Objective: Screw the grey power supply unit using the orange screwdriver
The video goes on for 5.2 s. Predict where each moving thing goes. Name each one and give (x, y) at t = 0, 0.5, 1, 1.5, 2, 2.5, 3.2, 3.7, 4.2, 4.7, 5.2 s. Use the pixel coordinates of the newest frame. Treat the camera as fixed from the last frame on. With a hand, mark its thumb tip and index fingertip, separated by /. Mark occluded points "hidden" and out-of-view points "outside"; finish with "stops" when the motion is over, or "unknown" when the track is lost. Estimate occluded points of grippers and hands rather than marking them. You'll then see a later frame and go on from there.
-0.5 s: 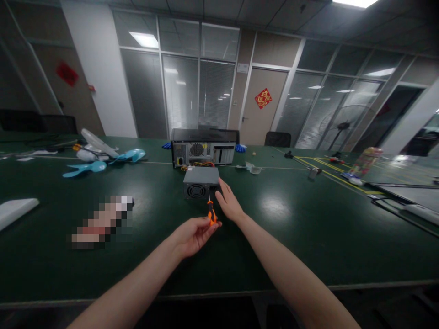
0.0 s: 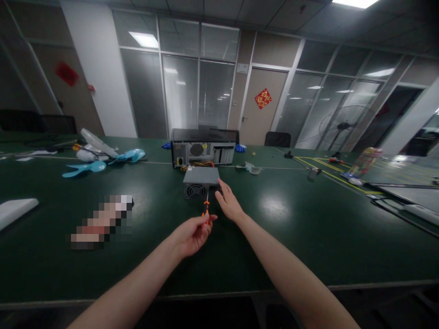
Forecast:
orange and black screwdriver: (206, 208) (208, 207) (211, 208) (207, 207) (209, 211) (211, 214) (225, 220) (230, 204) stops
left hand: (208, 215)/(215, 216) (211, 217)/(214, 213) (211, 220)/(215, 216) (210, 215)/(211, 218) (209, 213)/(211, 217) (208, 216)/(209, 217) (188, 191)/(185, 177) stops
right hand: (219, 193)/(219, 180) (218, 193)/(219, 180) (218, 194)/(219, 180) (221, 190)/(223, 182) (203, 204)/(207, 212) (206, 202)/(204, 208) (221, 207)/(216, 214) (234, 208)/(228, 209) (233, 210)/(231, 210) stops

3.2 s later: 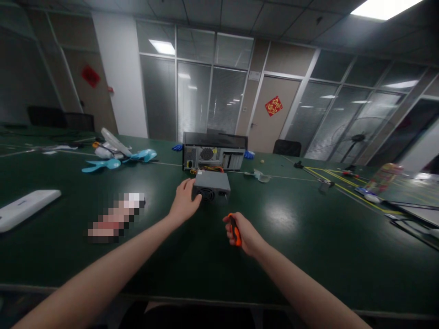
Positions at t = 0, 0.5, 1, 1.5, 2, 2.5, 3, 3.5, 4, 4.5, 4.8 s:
orange and black screwdriver: (235, 228) (240, 211) (240, 213) (240, 214) (239, 214) (238, 214) (238, 214) stops
right hand: (231, 214)/(226, 220) (243, 216)/(238, 217) (243, 218)/(240, 217) (242, 221)/(240, 218) (242, 221)/(240, 217) (241, 221)/(239, 217) (240, 220)/(238, 219) (234, 219)/(233, 220) (235, 215)/(230, 214) (234, 217)/(235, 214) (238, 214)/(236, 216)

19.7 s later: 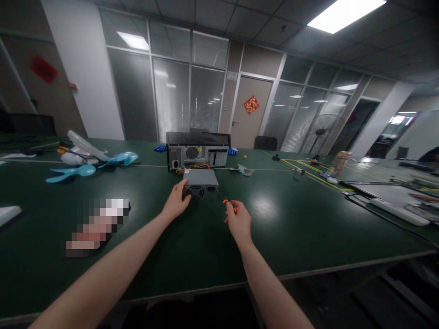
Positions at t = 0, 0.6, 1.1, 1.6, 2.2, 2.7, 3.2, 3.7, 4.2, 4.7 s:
right hand: (228, 204)/(230, 203) (228, 205)/(225, 210) (226, 207)/(224, 210) (227, 208)/(223, 209) (228, 208)/(224, 211) (226, 207)/(228, 208) (226, 208)/(226, 204) (229, 203)/(224, 209) stops

